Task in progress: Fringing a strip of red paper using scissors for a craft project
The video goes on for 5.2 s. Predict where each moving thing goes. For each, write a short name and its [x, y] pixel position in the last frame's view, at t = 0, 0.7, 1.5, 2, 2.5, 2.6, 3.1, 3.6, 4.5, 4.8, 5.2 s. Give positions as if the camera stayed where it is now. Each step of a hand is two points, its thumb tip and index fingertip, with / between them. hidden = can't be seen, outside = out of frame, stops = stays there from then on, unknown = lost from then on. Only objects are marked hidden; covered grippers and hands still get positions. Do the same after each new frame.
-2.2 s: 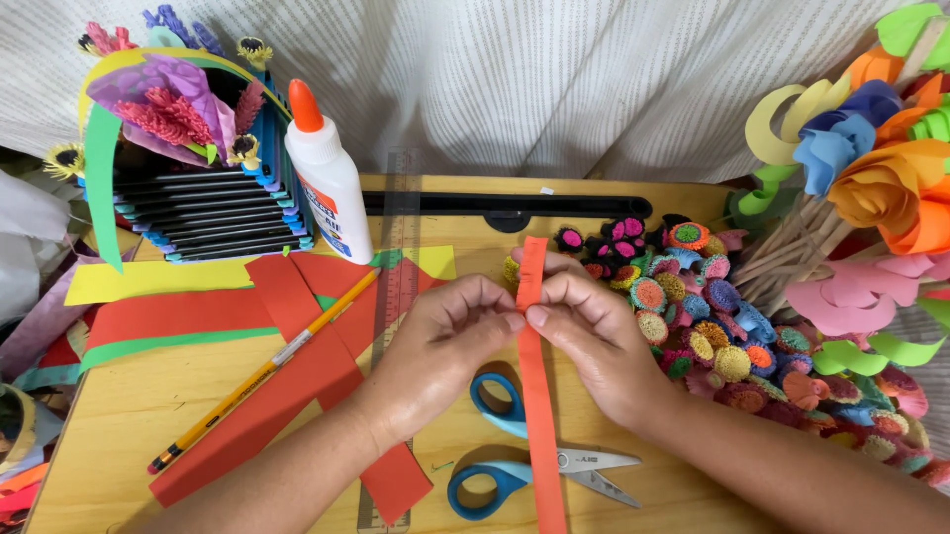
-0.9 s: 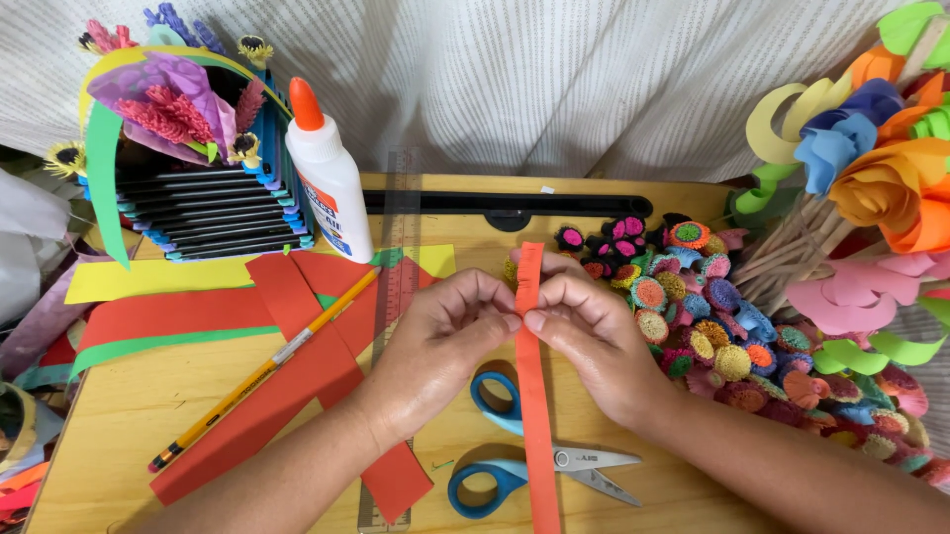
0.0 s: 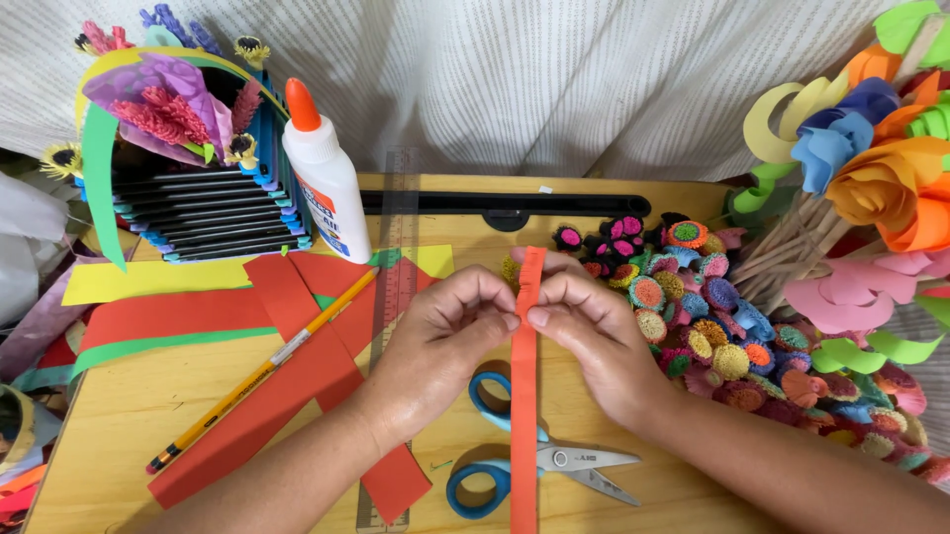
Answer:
folded red paper strip: [524, 398] [534, 394] [538, 375] [572, 343] [631, 323] [635, 318] [643, 329] [708, 291] [743, 257] [771, 248] [829, 249]
blue-handled scissors: [549, 458] [549, 458] [549, 458] [549, 458] [549, 458] [549, 458] [549, 458] [549, 458] [545, 466] [558, 413] [586, 336]
left hand: [516, 317]/[519, 319] [519, 306]/[525, 322] [519, 299]/[518, 294] [530, 288]/[526, 300] [550, 317]/[551, 319] [553, 323]/[545, 309] [549, 320]/[547, 318] [514, 447]/[525, 398] [490, 455]/[498, 439] [482, 471]/[499, 411] [539, 412]/[560, 341]
right hand: [532, 312]/[522, 322] [531, 314]/[525, 324] [534, 325]/[537, 332] [540, 326]/[534, 272] [584, 312]/[566, 286] [585, 302]/[566, 282] [569, 317]/[566, 301] [611, 261]/[601, 241] [627, 227]/[615, 205] [653, 215]/[646, 194] [714, 191]/[713, 165]

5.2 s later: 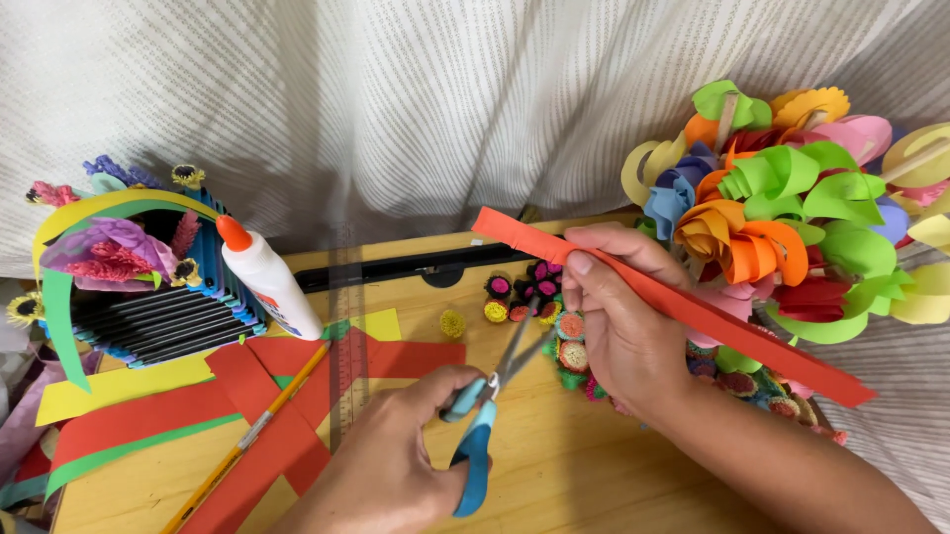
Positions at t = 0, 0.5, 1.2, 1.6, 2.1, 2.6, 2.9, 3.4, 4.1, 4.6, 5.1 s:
folded red paper strip: [665, 298] [611, 353] [604, 361] [606, 362] [596, 363] [597, 365] [597, 364] [599, 365] [594, 350] stops
blue-handled scissors: [488, 396] [466, 390] [451, 394] [447, 390] [438, 392] [434, 392] [433, 392] [439, 393] stops
left hand: [475, 457]/[489, 389] [490, 448]/[488, 385] [494, 446]/[485, 371] [493, 444]/[483, 368] [496, 443]/[487, 377] [497, 444]/[492, 372] [497, 442]/[497, 372] [497, 442]/[484, 375] [498, 446]/[494, 382] [485, 447]/[498, 389] [495, 448]/[494, 395]
right hand: [578, 259]/[574, 239] [522, 331]/[530, 319] [513, 339]/[518, 326] [514, 338]/[521, 327] [504, 345]/[512, 338] [504, 349]/[513, 338] [505, 347]/[514, 336] [505, 348]/[516, 341] [508, 343]/[515, 332] stops

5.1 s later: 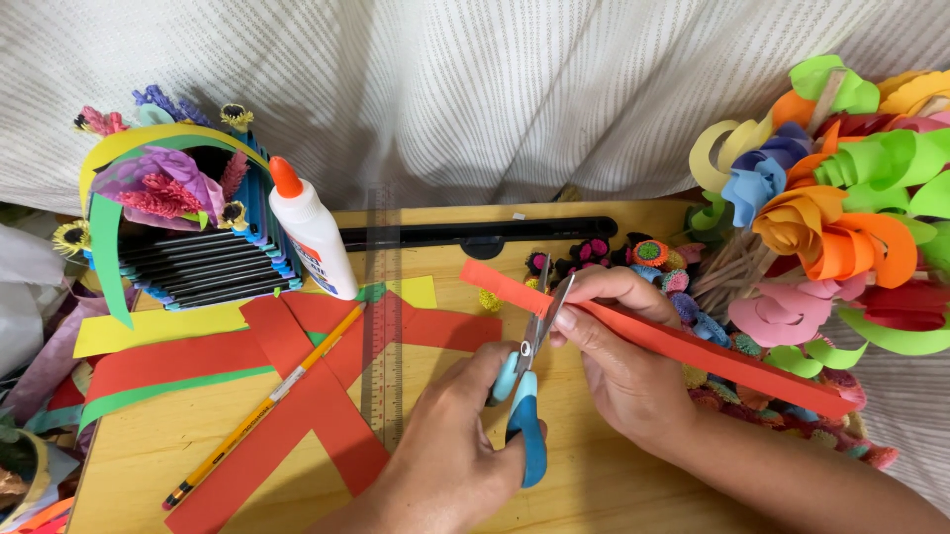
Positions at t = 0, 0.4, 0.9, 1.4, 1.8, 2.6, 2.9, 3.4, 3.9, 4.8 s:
left hand: [532, 425]/[533, 372] [527, 420]/[532, 392] [523, 424]/[535, 383] [529, 423]/[532, 383] [509, 424]/[531, 388] [520, 429]/[533, 384] [505, 422]/[529, 387] [508, 423]/[532, 382] [513, 427]/[529, 384] [505, 429]/[528, 394]

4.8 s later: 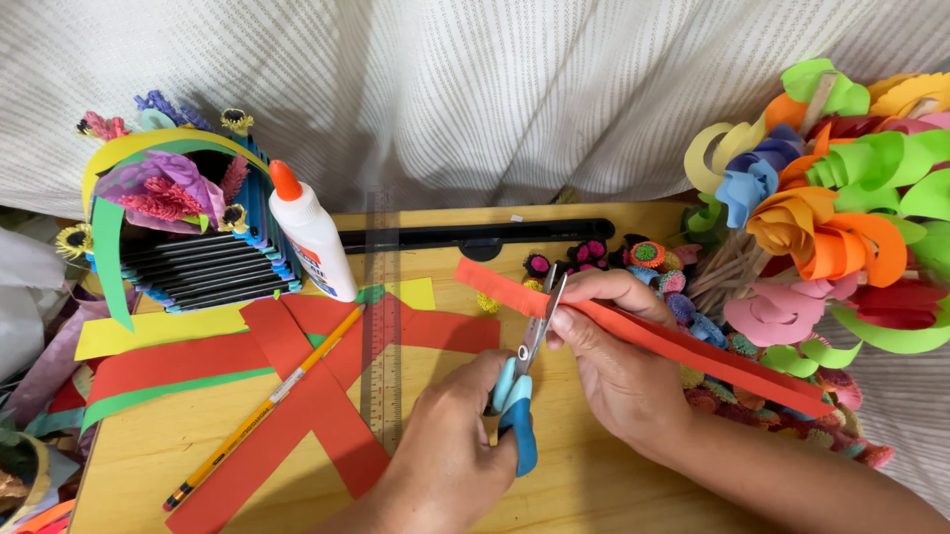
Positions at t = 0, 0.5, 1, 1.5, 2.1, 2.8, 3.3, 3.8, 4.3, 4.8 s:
left hand: [504, 430]/[527, 395] [507, 423]/[522, 397] [513, 433]/[523, 402] stops

